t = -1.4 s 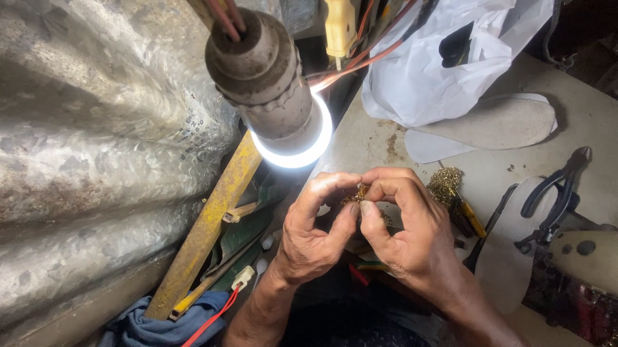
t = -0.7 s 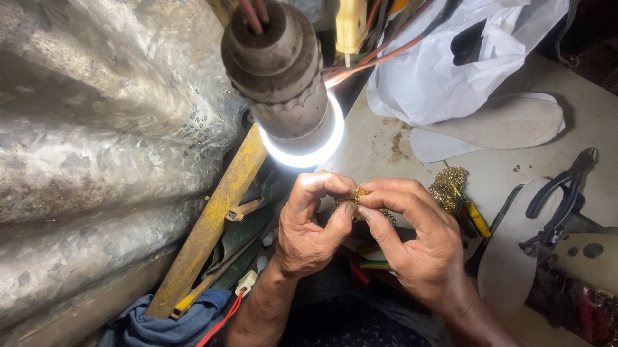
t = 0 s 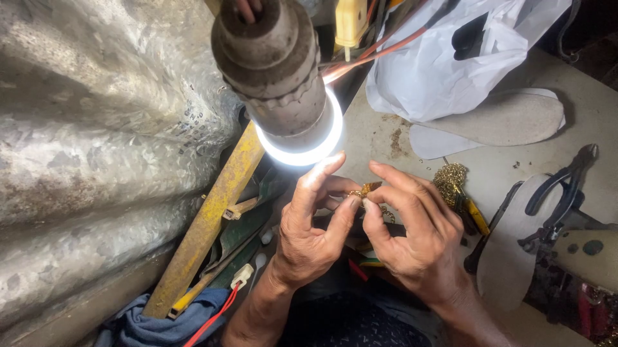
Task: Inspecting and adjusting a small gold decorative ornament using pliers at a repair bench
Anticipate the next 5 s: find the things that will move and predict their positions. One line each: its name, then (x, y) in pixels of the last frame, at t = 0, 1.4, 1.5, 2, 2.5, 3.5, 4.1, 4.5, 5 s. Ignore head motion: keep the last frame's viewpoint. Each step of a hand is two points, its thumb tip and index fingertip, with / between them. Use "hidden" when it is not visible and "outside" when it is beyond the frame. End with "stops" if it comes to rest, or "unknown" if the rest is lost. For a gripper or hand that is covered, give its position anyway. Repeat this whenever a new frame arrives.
left hand: (354, 202)/(337, 156) (356, 200)/(336, 186) (354, 199)/(332, 182) (345, 199)/(328, 185) (351, 199)/(345, 187) (355, 194)/(346, 183) (358, 200)/(358, 195) (357, 205)/(358, 197) (357, 205)/(350, 189)
right hand: (372, 199)/(373, 198) (372, 196)/(382, 177) (371, 196)/(374, 187) (365, 204)/(359, 189) (365, 200)/(367, 196) (370, 198)/(388, 180) stops

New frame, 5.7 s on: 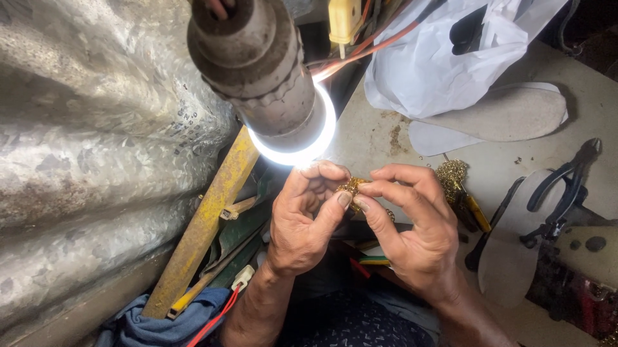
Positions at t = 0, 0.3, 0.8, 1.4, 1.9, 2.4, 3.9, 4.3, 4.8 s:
gold chain ornament on black strap: (352, 188) (353, 181) (355, 190) (359, 235) (369, 257) (374, 250) (347, 168) (350, 175) (346, 182)
left hand: (345, 196)/(340, 176) (346, 196)/(328, 175) (340, 199)/(323, 183) (344, 240)/(324, 222) (358, 263)/(348, 252) (372, 251)/(373, 237) (331, 173)/(340, 163) (340, 183)/(346, 176) (340, 189)/(343, 185)
right hand: (364, 200)/(366, 186) (362, 198)/(357, 183) (360, 200)/(364, 196) (359, 248)/(364, 248) (382, 266)/(382, 267) (388, 265)/(388, 272) (350, 181)/(350, 177) (359, 182)/(362, 180) (355, 193)/(357, 191)

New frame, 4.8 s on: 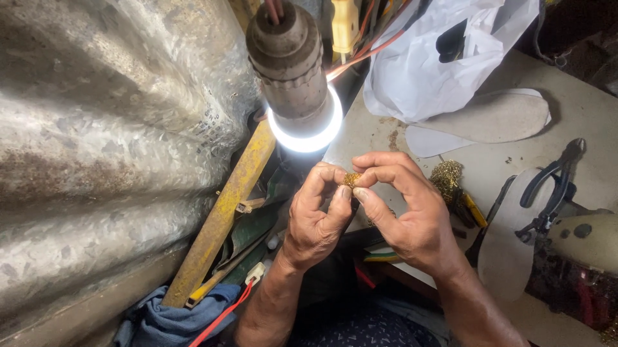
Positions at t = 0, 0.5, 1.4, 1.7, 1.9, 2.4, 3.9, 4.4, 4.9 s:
gold chain ornament on black strap: (351, 179) (358, 179) (350, 180) (351, 180) (347, 180) (355, 184) (360, 201) (355, 193) (360, 194)
left hand: (347, 185)/(349, 183) (347, 183)/(352, 177) (338, 182)/(345, 178) (336, 182)/(345, 177) (338, 183)/(343, 177) (345, 193)/(347, 187) (346, 204)/(352, 198) (342, 198)/(344, 194) (355, 202)/(357, 198)
right hand: (361, 189)/(362, 186) (363, 186)/(363, 186) (357, 190)/(362, 180) (351, 191)/(356, 175) (351, 191)/(354, 177) (357, 190)/(358, 188) (358, 205)/(360, 193) (355, 204)/(360, 182) (365, 202)/(367, 192)

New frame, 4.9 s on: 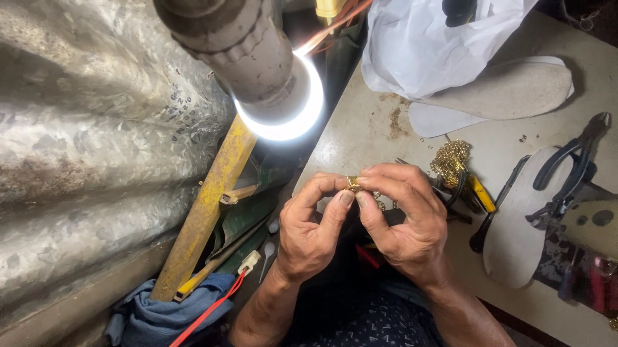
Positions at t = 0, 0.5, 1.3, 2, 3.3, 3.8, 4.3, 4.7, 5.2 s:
gold chain ornament on black strap: (353, 183) (361, 184) (365, 181) (368, 180) (360, 193) (356, 193) (360, 198) (361, 201) (368, 220)
left hand: (348, 193)/(350, 188) (350, 192)/(358, 187) (348, 191)/(352, 184) (354, 194)/(358, 186) (346, 185)/(346, 190) (347, 186)/(346, 196) (346, 192)/(347, 204) (345, 194)/(347, 207) (350, 215)/(345, 227)
right hand: (358, 192)/(360, 181) (364, 191)/(367, 183) (366, 189)/(369, 187) (367, 191)/(368, 186) (362, 202)/(352, 192) (358, 206)/(349, 196) (359, 209)/(354, 200) (356, 213)/(350, 205) (365, 232)/(359, 226)

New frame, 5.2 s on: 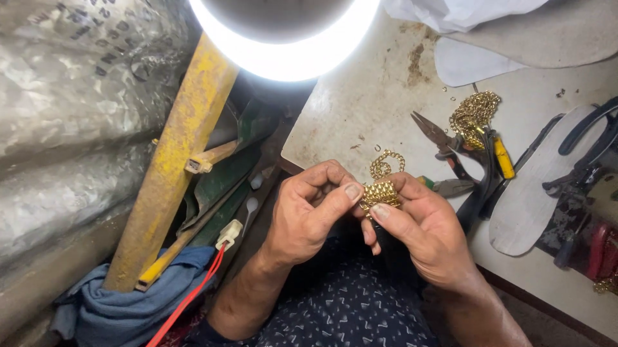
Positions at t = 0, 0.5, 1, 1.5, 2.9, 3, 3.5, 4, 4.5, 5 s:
gold chain ornament on black strap: (380, 195) (384, 195) (390, 214) (402, 250) (375, 113) (376, 106) (398, 98) (402, 106) (392, 117) (380, 127)
left hand: (359, 189)/(352, 204) (361, 189)/(358, 202) (367, 211)/(363, 223) (380, 244)/(372, 256) (338, 112)/(341, 112) (346, 102)/(348, 122) (368, 89)/(373, 133) (362, 100)/(368, 118) (352, 117)/(352, 117) (346, 123)/(349, 124)
right hand: (375, 208)/(365, 199) (382, 209)/(379, 189) (383, 227)/(375, 212) (396, 266)/(389, 246) (369, 140)/(367, 123) (365, 138)/(361, 119) (385, 129)/(379, 113) (391, 130)/(387, 124) (389, 137)/(371, 141) (373, 151)/(365, 142)

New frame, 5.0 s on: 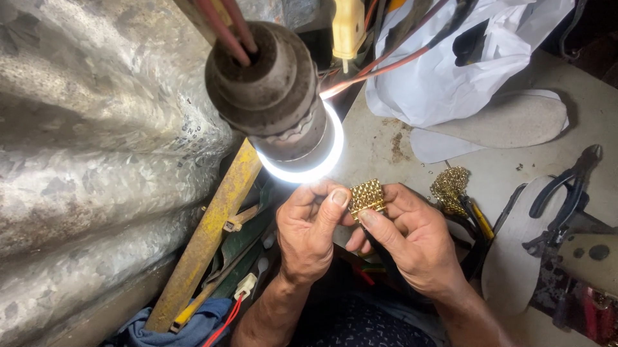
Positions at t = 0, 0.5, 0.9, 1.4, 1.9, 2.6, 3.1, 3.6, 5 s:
gold chain ornament on black strap: (367, 198) (370, 203) (373, 203) (373, 203) (375, 204) (373, 205) (374, 206) (378, 214) (447, 205)
green and yellow handled pliers: (374, 262) (374, 262) (374, 262) (374, 262) (374, 262) (374, 262) (374, 262) (374, 262) (407, 266)
left hand: (341, 195)/(344, 195) (349, 201)/(349, 209) (349, 202)/(349, 211) (350, 202)/(350, 211) (348, 204)/(348, 208) (350, 205)/(343, 215) (354, 206)/(339, 195) (357, 213)/(356, 209) (409, 277)/(392, 261)
right hand: (362, 215)/(358, 208) (367, 218)/(363, 208) (371, 216)/(369, 206) (369, 217)/(369, 201) (370, 217)/(368, 206) (366, 219)/(366, 203) (368, 221)/(375, 202) (366, 229)/(373, 202) (435, 220)/(443, 200)

